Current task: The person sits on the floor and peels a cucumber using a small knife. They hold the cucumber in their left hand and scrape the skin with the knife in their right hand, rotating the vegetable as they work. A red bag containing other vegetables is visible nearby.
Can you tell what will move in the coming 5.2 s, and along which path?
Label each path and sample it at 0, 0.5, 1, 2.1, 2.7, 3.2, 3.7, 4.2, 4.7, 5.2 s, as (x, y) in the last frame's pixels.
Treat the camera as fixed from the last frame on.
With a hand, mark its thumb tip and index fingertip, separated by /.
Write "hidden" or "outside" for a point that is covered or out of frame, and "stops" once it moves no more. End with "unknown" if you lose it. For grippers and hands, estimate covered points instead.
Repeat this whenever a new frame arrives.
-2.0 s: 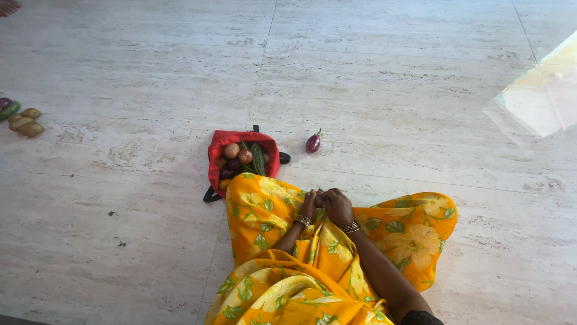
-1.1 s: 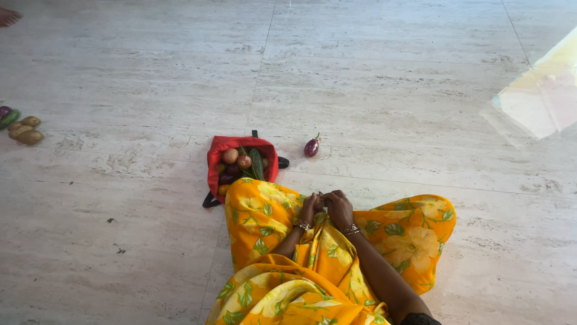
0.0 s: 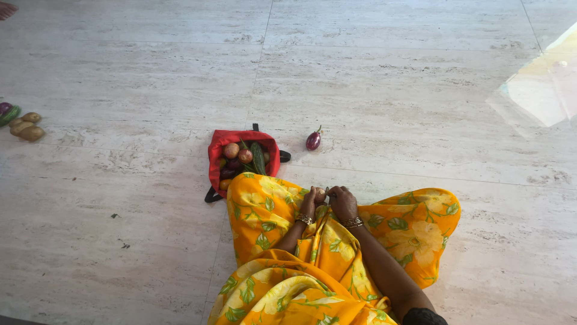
left hand: (313, 180)/(324, 190) (321, 184)/(315, 186) (322, 186)/(321, 185) (318, 185)/(323, 188) (324, 187)/(318, 184) (327, 187)/(325, 183) (317, 184)/(319, 197) (328, 190)/(328, 181) (323, 187)/(327, 185) (323, 188)/(329, 189)

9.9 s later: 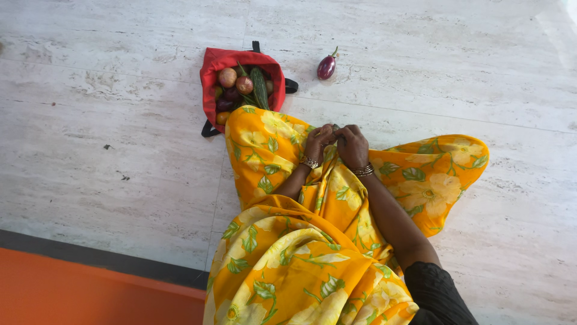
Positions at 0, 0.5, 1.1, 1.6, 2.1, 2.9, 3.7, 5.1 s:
pinkish-brown onion: (328, 134) (328, 133) (328, 133) (329, 133) (330, 133) (330, 134) (337, 129) (402, 48)
left hand: (328, 131)/(330, 127) (327, 130)/(330, 126) (328, 131)/(331, 126) (331, 134)/(331, 125) (334, 134)/(334, 125) (333, 133)/(331, 122) (337, 135)/(334, 123) (296, 68)/(293, 60)
right hand: (341, 137)/(338, 134) (340, 136)/(338, 133) (338, 137)/(336, 134) (341, 134)/(338, 131) (341, 133)/(338, 130) (341, 137)/(336, 133) (345, 133)/(340, 126) (352, 125)/(346, 122)

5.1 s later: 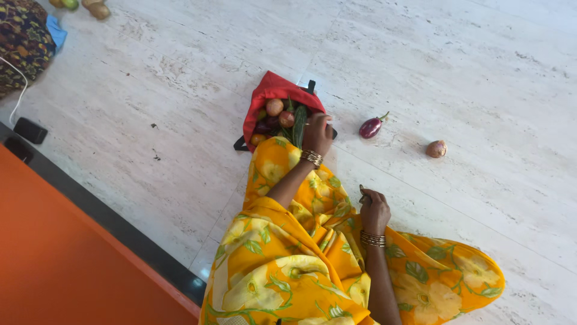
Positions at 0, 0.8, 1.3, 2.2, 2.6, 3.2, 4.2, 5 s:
dark green cucumber: (299, 125) (324, 130) (357, 168) (360, 170) (353, 172) stops
small knife: (362, 192) (368, 176) (346, 189) (353, 183) (341, 196) (346, 188) (341, 192) (342, 194)
left hand: (330, 125)/(329, 118) (315, 133)/(319, 127) (346, 166)/(359, 159) (350, 167)/(361, 162) (348, 167)/(359, 169) stops
right hand: (368, 197)/(364, 191) (376, 185)/(375, 176) (357, 196)/(349, 190) (364, 190)/(357, 183) (350, 203)/(344, 195) (358, 196)/(350, 188) (353, 200)/(344, 191) (352, 197)/(347, 191)

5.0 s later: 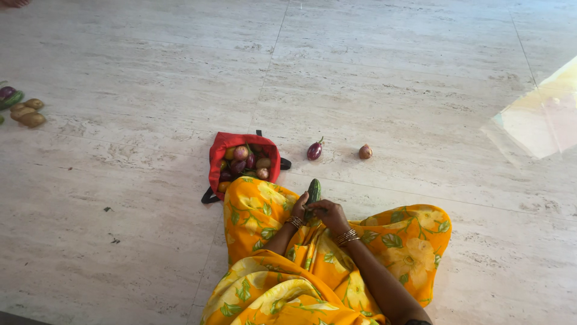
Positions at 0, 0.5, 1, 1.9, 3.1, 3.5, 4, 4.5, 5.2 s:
small knife: (307, 209) (307, 210) (310, 205) (307, 213) (310, 205) (322, 193) (312, 200) (307, 209) (314, 199)
right hand: (317, 210)/(311, 205) (316, 212)/(309, 209) (320, 209)/(313, 204) (317, 216)/(310, 211) (320, 211)/(312, 205) (329, 197)/(322, 191) (323, 203)/(316, 198) (317, 212)/(310, 207) (323, 203)/(317, 198)

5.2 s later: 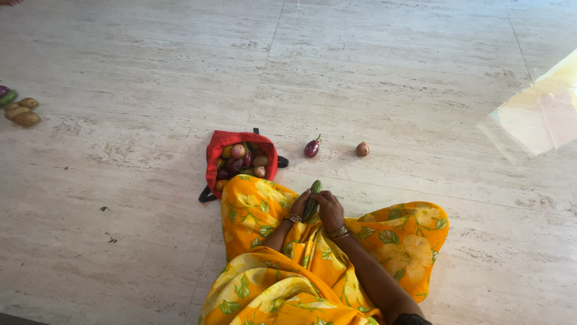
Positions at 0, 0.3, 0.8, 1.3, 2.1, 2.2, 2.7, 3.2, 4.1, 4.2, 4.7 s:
small knife: (312, 197) (317, 191) (317, 195) (307, 206) (306, 207) (309, 201) (304, 208) (305, 208) (305, 207) (313, 200) (322, 193)
left hand: (310, 184)/(320, 185) (313, 185)/(322, 186) (313, 186)/(323, 192) (305, 182)/(316, 187) (304, 183)/(315, 188) (308, 184)/(319, 191) (299, 180)/(314, 182) (302, 182)/(315, 187) (301, 183)/(315, 189) (306, 184)/(318, 193) (311, 187)/(325, 197)
right hand: (320, 201)/(314, 197) (325, 196)/(319, 190) (326, 198)/(318, 193) (317, 210)/(307, 204) (317, 212)/(307, 207) (322, 205)/(313, 199) (313, 213)/(304, 208) (314, 213)/(306, 208) (315, 209)/(307, 206) (319, 200)/(313, 198) (328, 193)/(323, 189)

